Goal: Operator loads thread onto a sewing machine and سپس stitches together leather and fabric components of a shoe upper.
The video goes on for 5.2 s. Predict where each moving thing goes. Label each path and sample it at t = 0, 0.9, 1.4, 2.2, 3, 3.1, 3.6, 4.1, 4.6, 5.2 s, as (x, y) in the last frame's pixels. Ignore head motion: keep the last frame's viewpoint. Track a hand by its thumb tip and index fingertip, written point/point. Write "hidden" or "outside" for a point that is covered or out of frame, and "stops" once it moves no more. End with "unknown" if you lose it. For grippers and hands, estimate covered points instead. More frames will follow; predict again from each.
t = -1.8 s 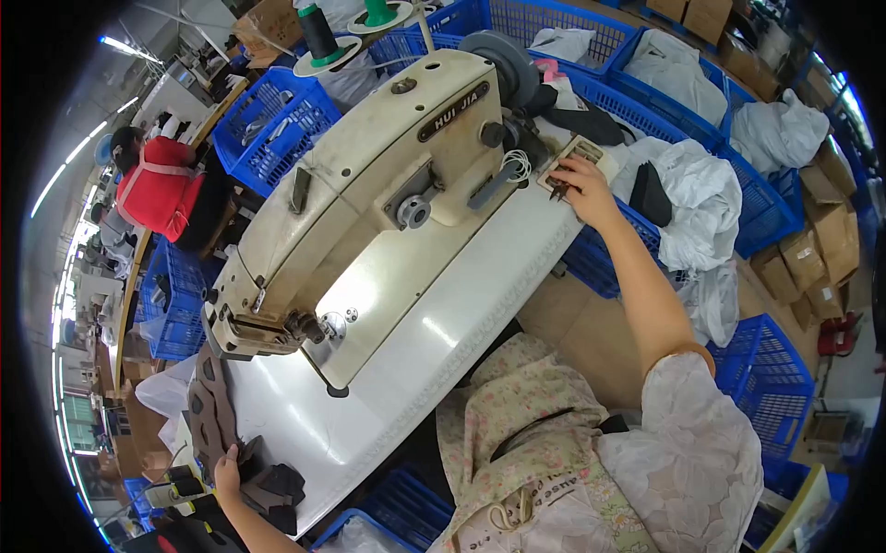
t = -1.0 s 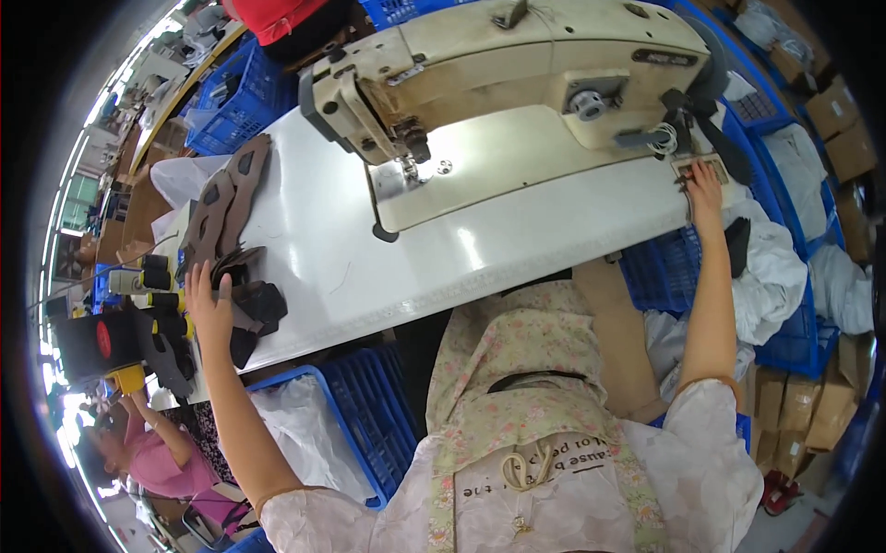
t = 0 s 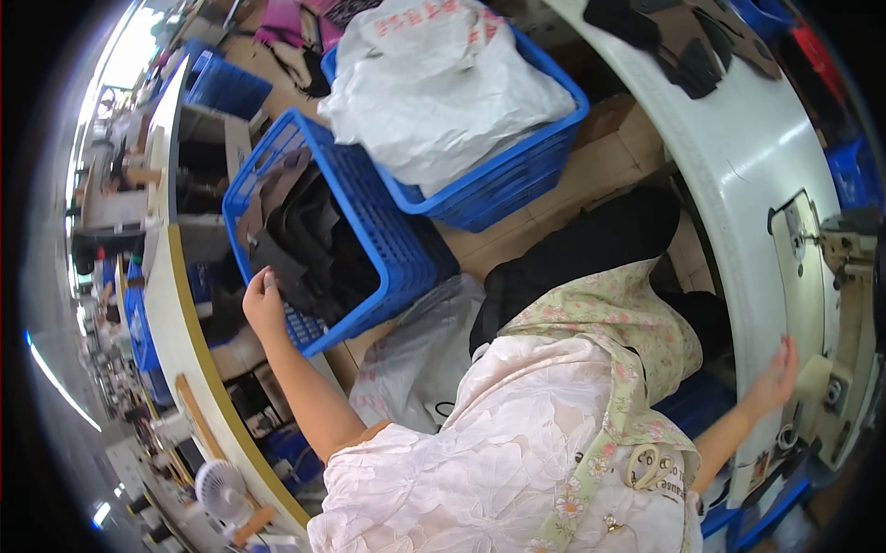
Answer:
black thread cone with green core: hidden hidden hidden (496, 254) (572, 338) (573, 334) (643, 319) (707, 418) (723, 460) (722, 454)
clear plastic wrapper: hidden hidden hidden (494, 253) (567, 334) (567, 331) (587, 169) hidden hidden hidden
left hand: (267, 273)/(269, 268) (340, 345)/(334, 342) (344, 328)/(335, 330) (457, 268)/(468, 236) (565, 267)/(575, 323) (558, 263)/(564, 313) (586, 115)/(564, 139) unknown
right hand: (782, 349)/(788, 338) (731, 249)/(742, 214) (731, 250)/(745, 219) (541, 327)/(568, 210) (565, 378)/(588, 318) (568, 374)/(591, 316) (635, 348)/(655, 317) (696, 440)/(709, 415) (711, 477)/(726, 455) (712, 475)/(725, 448)

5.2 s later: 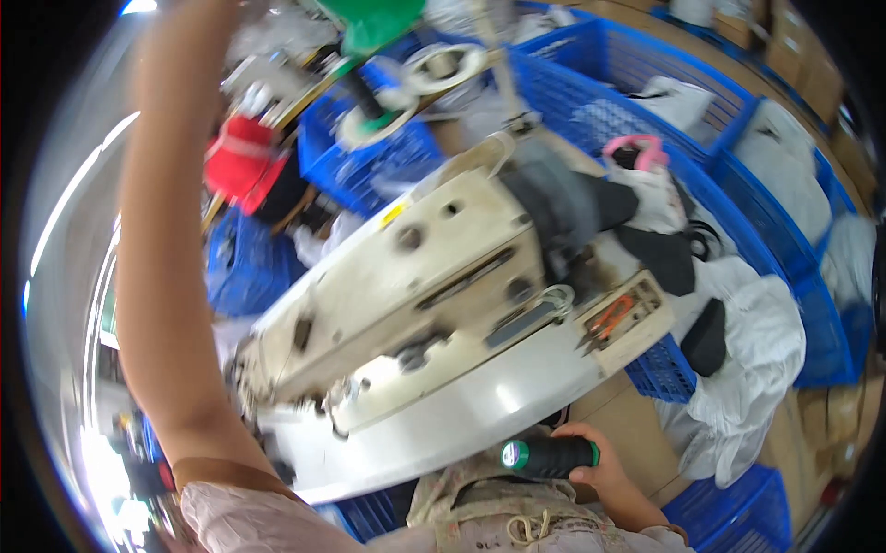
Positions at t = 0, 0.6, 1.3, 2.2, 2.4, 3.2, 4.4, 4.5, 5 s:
black thread cone with green core: (551, 456) (436, 508) (402, 526) (424, 495) (424, 500) (398, 501) (403, 504) stops
clear plastic wrapper: (277, 33) (352, 525) hidden hidden hidden hidden hidden hidden hidden
empty green thread spool: (371, 18) (351, 516) hidden hidden hidden hidden hidden hidden hidden
left hand: (203, 51)/(203, 21) (330, 507)/(332, 504) (345, 475)/(341, 464) (396, 483)/(405, 435) (392, 493)/(413, 435) (364, 494)/(383, 443) (357, 487)/(390, 453) (355, 488)/(389, 454) (366, 496)/(396, 454)
right hand: (567, 478)/(558, 434) (439, 529)/(440, 482) (392, 545)/(415, 501) (445, 516)/(449, 478) (432, 537)/(433, 491) (411, 540)/(426, 486) stops

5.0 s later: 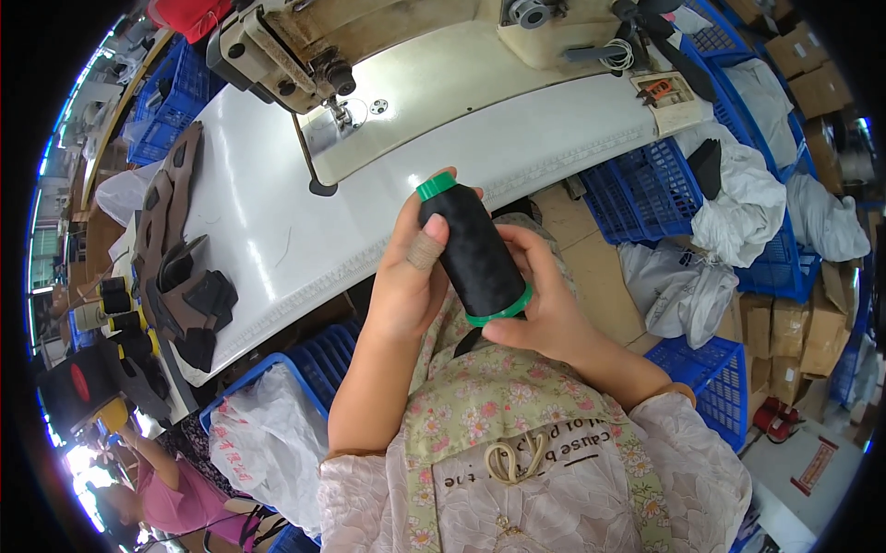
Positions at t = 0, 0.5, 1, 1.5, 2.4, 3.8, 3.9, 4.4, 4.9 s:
black thread cone with green core: (475, 250) (493, 247) (493, 248) (494, 251) (496, 248) (488, 243) (487, 244) (484, 244) (474, 250)
left hand: (429, 216)/(451, 173) (445, 248)/(429, 201) (466, 304)/(466, 286) (452, 314)/(466, 290) (463, 307)/(470, 288) (458, 301)/(459, 286) (457, 296)/(457, 283) (458, 302)/(453, 294) (451, 306)/(425, 305)
right hand: (481, 330)/(496, 227) (554, 283)/(474, 246) (559, 285)/(469, 257) (539, 301)/(478, 243) (565, 284)/(470, 260) (526, 297)/(480, 232) (527, 296)/(476, 237) (521, 286)/(478, 236) (492, 303)/(483, 227)

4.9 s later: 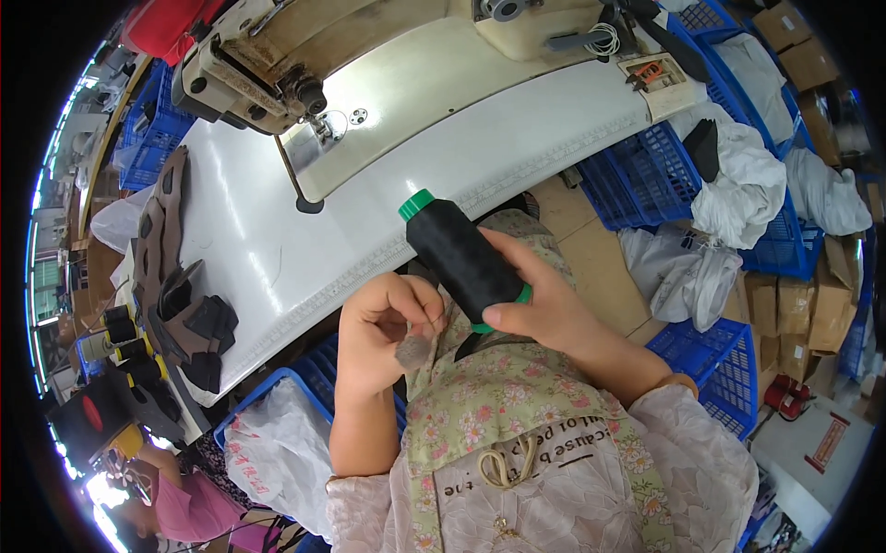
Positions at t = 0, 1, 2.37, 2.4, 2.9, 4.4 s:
black thread cone with green core: (464, 260) (593, 271) outside outside hidden hidden
left hand: (442, 323)/(416, 323) (550, 118)/(570, 102) unknown
right hand: (486, 313)/(472, 234) (620, 331)/(568, 230) unknown

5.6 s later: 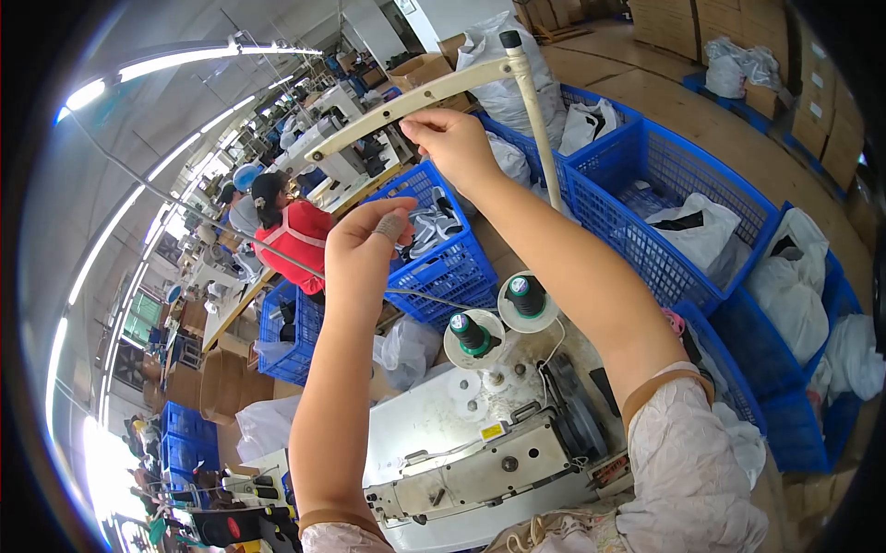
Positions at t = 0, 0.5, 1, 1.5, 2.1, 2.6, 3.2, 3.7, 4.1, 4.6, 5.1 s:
left hand: (401, 212)/(411, 204) (393, 213)/(405, 206) (395, 193)/(402, 184) (379, 125)/(374, 109) (375, 125)/(370, 119) (406, 203)/(395, 199) (556, 400)/(563, 394) (560, 389)/(559, 384) (556, 404)/(557, 396) (566, 369)/(565, 370) (552, 360)/(550, 360)
right hand: (400, 127)/(400, 125) (395, 121)/(391, 117) (393, 122)/(388, 118) (390, 121)/(381, 113) (388, 124)/(380, 116) (459, 145)/(444, 128) (571, 282)/(550, 292) (578, 386)/(558, 358) (551, 408)/(537, 404) (577, 371)/(579, 367) (575, 360)/(575, 359)

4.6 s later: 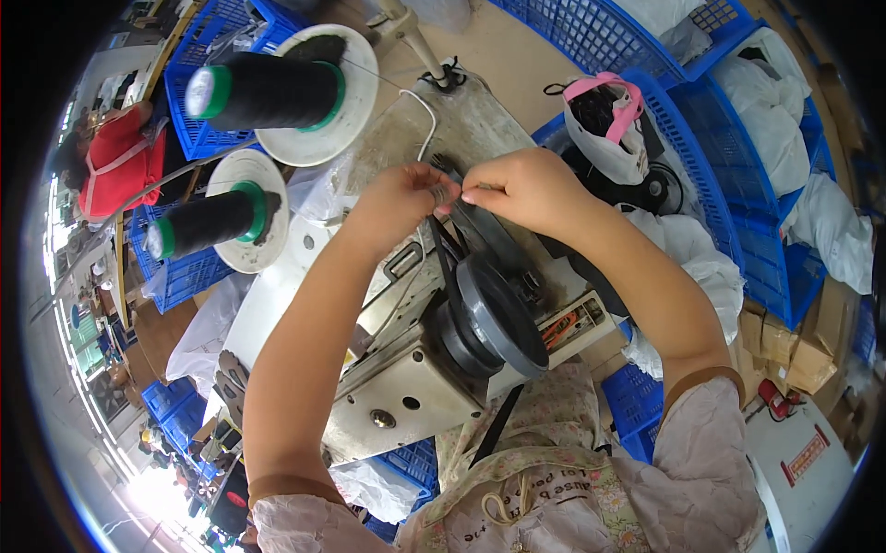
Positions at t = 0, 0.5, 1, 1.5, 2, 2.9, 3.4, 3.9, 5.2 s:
left hand: (449, 194)/(451, 193) (427, 174)/(425, 172) (430, 182)/(429, 169) (435, 178)/(434, 169) (421, 165)/(420, 159) (418, 173)/(427, 168) (424, 172)/(427, 165) (412, 130)/(417, 133) (435, 165)/(425, 174)
right hand: (470, 199)/(474, 189) (467, 166)/(468, 164) (458, 167)/(461, 171) (454, 172)/(456, 167) (461, 179)/(461, 178) (465, 182)/(466, 180) stops

